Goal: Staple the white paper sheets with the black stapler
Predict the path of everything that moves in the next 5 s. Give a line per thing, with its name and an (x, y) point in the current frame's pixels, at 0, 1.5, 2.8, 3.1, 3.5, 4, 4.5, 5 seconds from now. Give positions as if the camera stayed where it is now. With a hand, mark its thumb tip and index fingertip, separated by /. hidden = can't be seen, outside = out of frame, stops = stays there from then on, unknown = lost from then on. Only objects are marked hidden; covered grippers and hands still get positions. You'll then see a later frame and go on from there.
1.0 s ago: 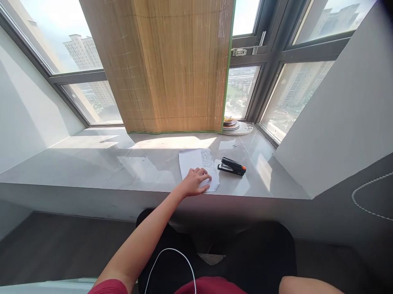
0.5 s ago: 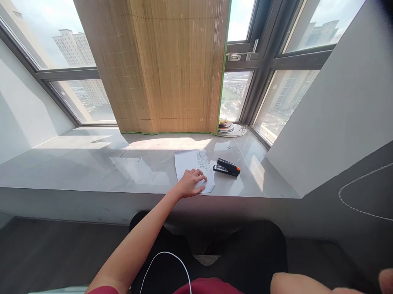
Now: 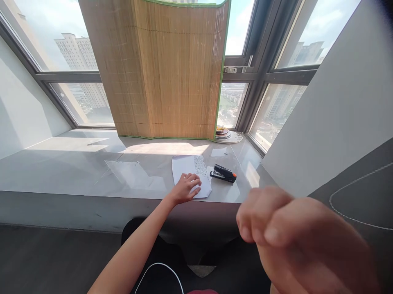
black stapler: (223, 174) (223, 174) (164, 173) (173, 173) (204, 172) (198, 171) (196, 168) (198, 167)
white paper sheets: (191, 175) (191, 175) (165, 181) (173, 181) (203, 180) (197, 179) stops
left hand: (199, 188)/(200, 187) (148, 171)/(145, 170) (146, 174)/(145, 171) (144, 175)/(144, 171) (145, 174)/(147, 167) (182, 171)/(185, 168) stops

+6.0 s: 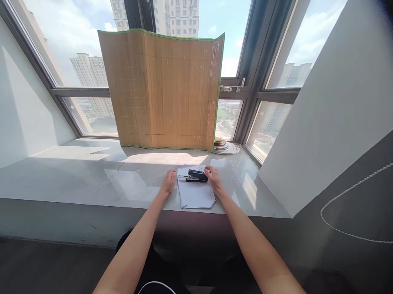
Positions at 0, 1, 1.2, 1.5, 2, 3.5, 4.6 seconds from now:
small strip of staples: hidden hidden (174, 178) (176, 181) hidden (221, 165) (221, 165)
left hand: (174, 173)/(177, 172) (170, 174)/(172, 172) (174, 171)/(175, 171) (180, 176)/(180, 173) (173, 171)/(176, 173) (169, 167)/(170, 162) (166, 185)/(169, 182)
right hand: (205, 171)/(203, 170) (195, 180)/(192, 177) (198, 184)/(199, 181) (191, 181)/(193, 175) (189, 176)/(186, 176) (224, 179)/(220, 176) (199, 188)/(198, 179)

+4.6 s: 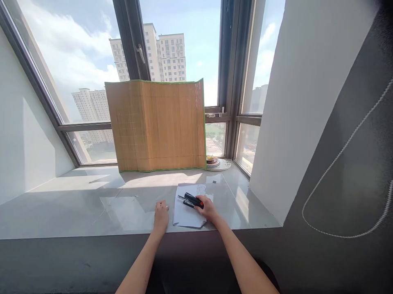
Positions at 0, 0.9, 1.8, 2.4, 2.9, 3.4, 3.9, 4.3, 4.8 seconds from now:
small strip of staples: (165, 205) (178, 199) (183, 202) (182, 202) (178, 199) (182, 201) hidden hidden hidden
left hand: (166, 207)/(168, 204) (178, 200)/(182, 196) (181, 203)/(184, 202) (181, 202)/(184, 203) (176, 199)/(179, 199) (180, 201)/(184, 202) stops

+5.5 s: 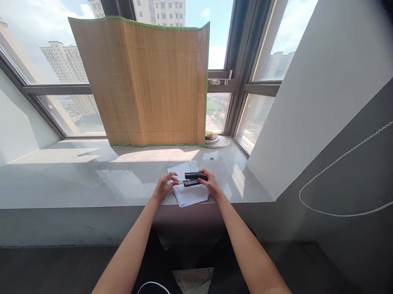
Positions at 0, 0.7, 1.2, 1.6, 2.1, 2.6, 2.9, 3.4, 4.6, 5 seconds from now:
black stapler: (195, 178) (198, 178) (214, 182) (210, 179) (206, 178) (207, 177) (207, 178) (209, 179) (208, 181) (207, 182)
left hand: (178, 182)/(178, 177) (181, 185)/(181, 183) (182, 186)/(184, 181) (180, 186)/(183, 183) (190, 182)/(191, 181) (196, 181)/(198, 182) (196, 180)/(197, 182) (204, 188)/(203, 180) stops
right hand: (197, 179)/(197, 175) (202, 178)/(202, 175) (216, 183)/(214, 177) (212, 181)/(207, 175) (204, 179)/(203, 174) (205, 179)/(202, 173) (206, 178)/(203, 173) (210, 179)/(205, 175) (208, 181)/(204, 177) (209, 182)/(203, 178)

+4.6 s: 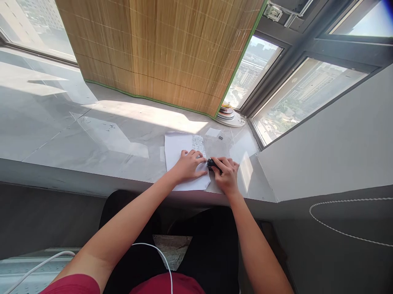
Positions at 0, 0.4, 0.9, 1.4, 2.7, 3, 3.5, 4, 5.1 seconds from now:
black stapler: (214, 165) (212, 165) (223, 163) (199, 151) (215, 160) (215, 160) (152, 145) (158, 149) (188, 153)
white paper sheets: (186, 162) (186, 162) (186, 162) (188, 165) (208, 163) (208, 163) (147, 152) (153, 154) (181, 164)
small strip of staples: (220, 137) (220, 137) (220, 137) (220, 137) (220, 137) (205, 133) (180, 126) (153, 119) (153, 119)
left hand: (207, 172)/(207, 162) (207, 172)/(207, 162) (205, 172)/(205, 163) (172, 141)/(180, 143) (114, 141)/(108, 134) (115, 141)/(108, 134) (115, 142)/(108, 134) (114, 142)/(107, 134) (167, 159)/(169, 153)
right hand: (214, 165)/(210, 158) (214, 166)/(208, 160) (226, 164)/(225, 155) (200, 156)/(203, 152) (221, 147)/(219, 138) (209, 141)/(209, 134) (154, 128)/(157, 121) (162, 131)/(166, 122) (184, 149)/(188, 149)

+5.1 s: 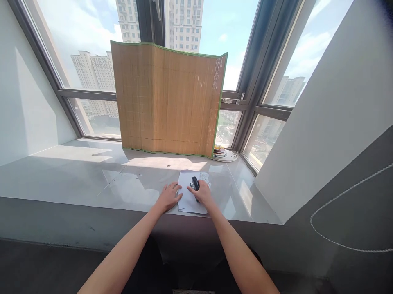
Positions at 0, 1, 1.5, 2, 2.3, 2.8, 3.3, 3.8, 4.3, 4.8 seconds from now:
black stapler: (195, 185) (196, 190) (193, 189) (169, 191) (188, 188) (194, 193) (197, 192) stops
small strip of staples: hidden hidden hidden hidden (166, 188) (172, 186) (174, 186) (175, 186) (192, 181) (207, 177)
left hand: (181, 194)/(182, 188) (176, 195)/(178, 185) (174, 188)/(176, 181) (160, 178)/(166, 181) (164, 182)/(166, 181) (172, 185)/(172, 182) (174, 189)/(173, 185) (175, 188)/(174, 185) (171, 182)/(172, 188) (173, 186)/(173, 190)
right hand: (193, 184)/(196, 184) (210, 186)/(204, 183) (193, 190)/(195, 186) (175, 194)/(167, 192) (191, 189)/(192, 186) (186, 188)/(185, 185) (176, 186)/(174, 186) (177, 188)/(176, 190) (219, 169)/(216, 169) unknown

